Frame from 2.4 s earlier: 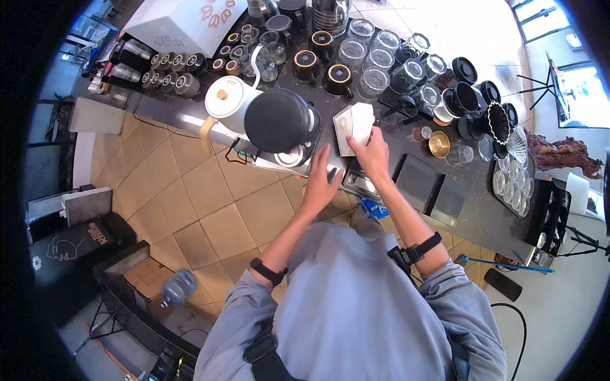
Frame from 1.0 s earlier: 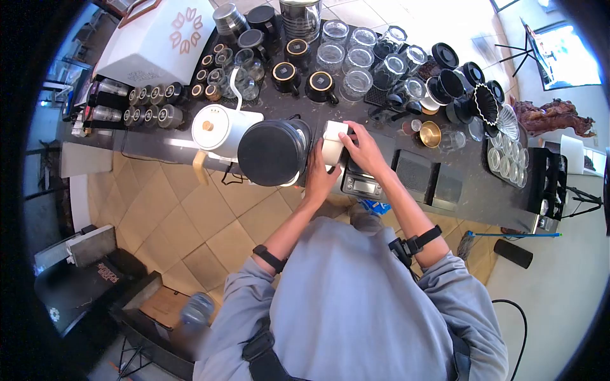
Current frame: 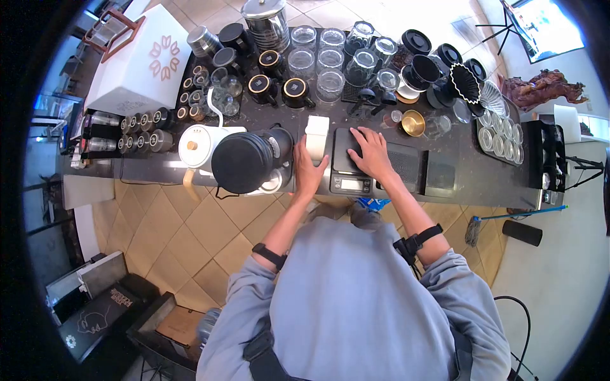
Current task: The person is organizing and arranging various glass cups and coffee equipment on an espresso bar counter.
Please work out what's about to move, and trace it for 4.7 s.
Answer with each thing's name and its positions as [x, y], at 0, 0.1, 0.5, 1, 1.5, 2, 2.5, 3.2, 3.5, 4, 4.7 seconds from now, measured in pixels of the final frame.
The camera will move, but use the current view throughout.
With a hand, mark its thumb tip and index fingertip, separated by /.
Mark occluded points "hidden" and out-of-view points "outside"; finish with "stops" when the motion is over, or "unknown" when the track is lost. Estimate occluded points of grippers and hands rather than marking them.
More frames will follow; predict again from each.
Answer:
left hand: [327, 157]/[305, 136] [327, 159]/[305, 137] [325, 160]/[304, 140] [321, 174]/[302, 159] [437, 184]/[439, 165] [433, 180]/[434, 158] [406, 182]/[408, 154] [404, 182]/[399, 149] stops
right hand: [351, 152]/[354, 129] [352, 152]/[356, 129] [407, 161]/[408, 148] [452, 177]/[461, 170] [455, 177]/[451, 174] [453, 178]/[452, 177] [421, 178]/[421, 157] [417, 176]/[421, 154] [419, 176]/[421, 154] [423, 176]/[423, 155] [428, 176]/[427, 157]

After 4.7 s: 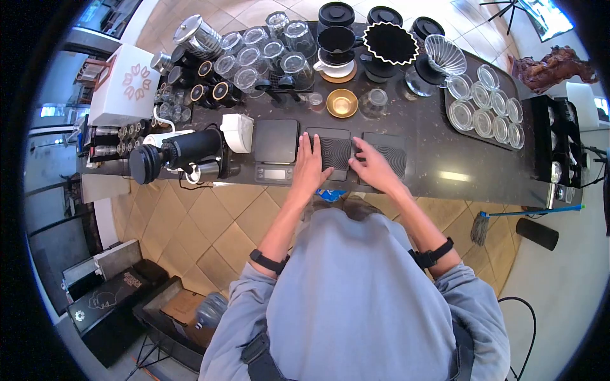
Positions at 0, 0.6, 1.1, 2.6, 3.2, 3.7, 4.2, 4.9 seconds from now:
left hand: [329, 169]/[314, 136] [378, 169]/[365, 139] [373, 164]/[357, 136] [350, 161]/[327, 130] [350, 157]/[327, 127] [350, 155]/[326, 126] [364, 156]/[358, 142] [363, 154]/[358, 141]
right hand: [351, 162]/[355, 140] [404, 154]/[407, 149] [401, 150]/[404, 145] [403, 152]/[404, 145] [401, 167]/[408, 144] [398, 183]/[407, 145] [400, 183]/[406, 144] [402, 174]/[405, 145]

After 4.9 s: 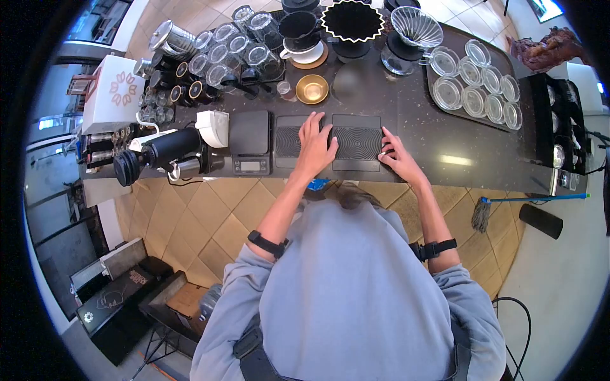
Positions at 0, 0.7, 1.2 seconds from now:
right hand: [380, 159]/[382, 128] [383, 138]/[383, 136] [382, 140]/[381, 139]

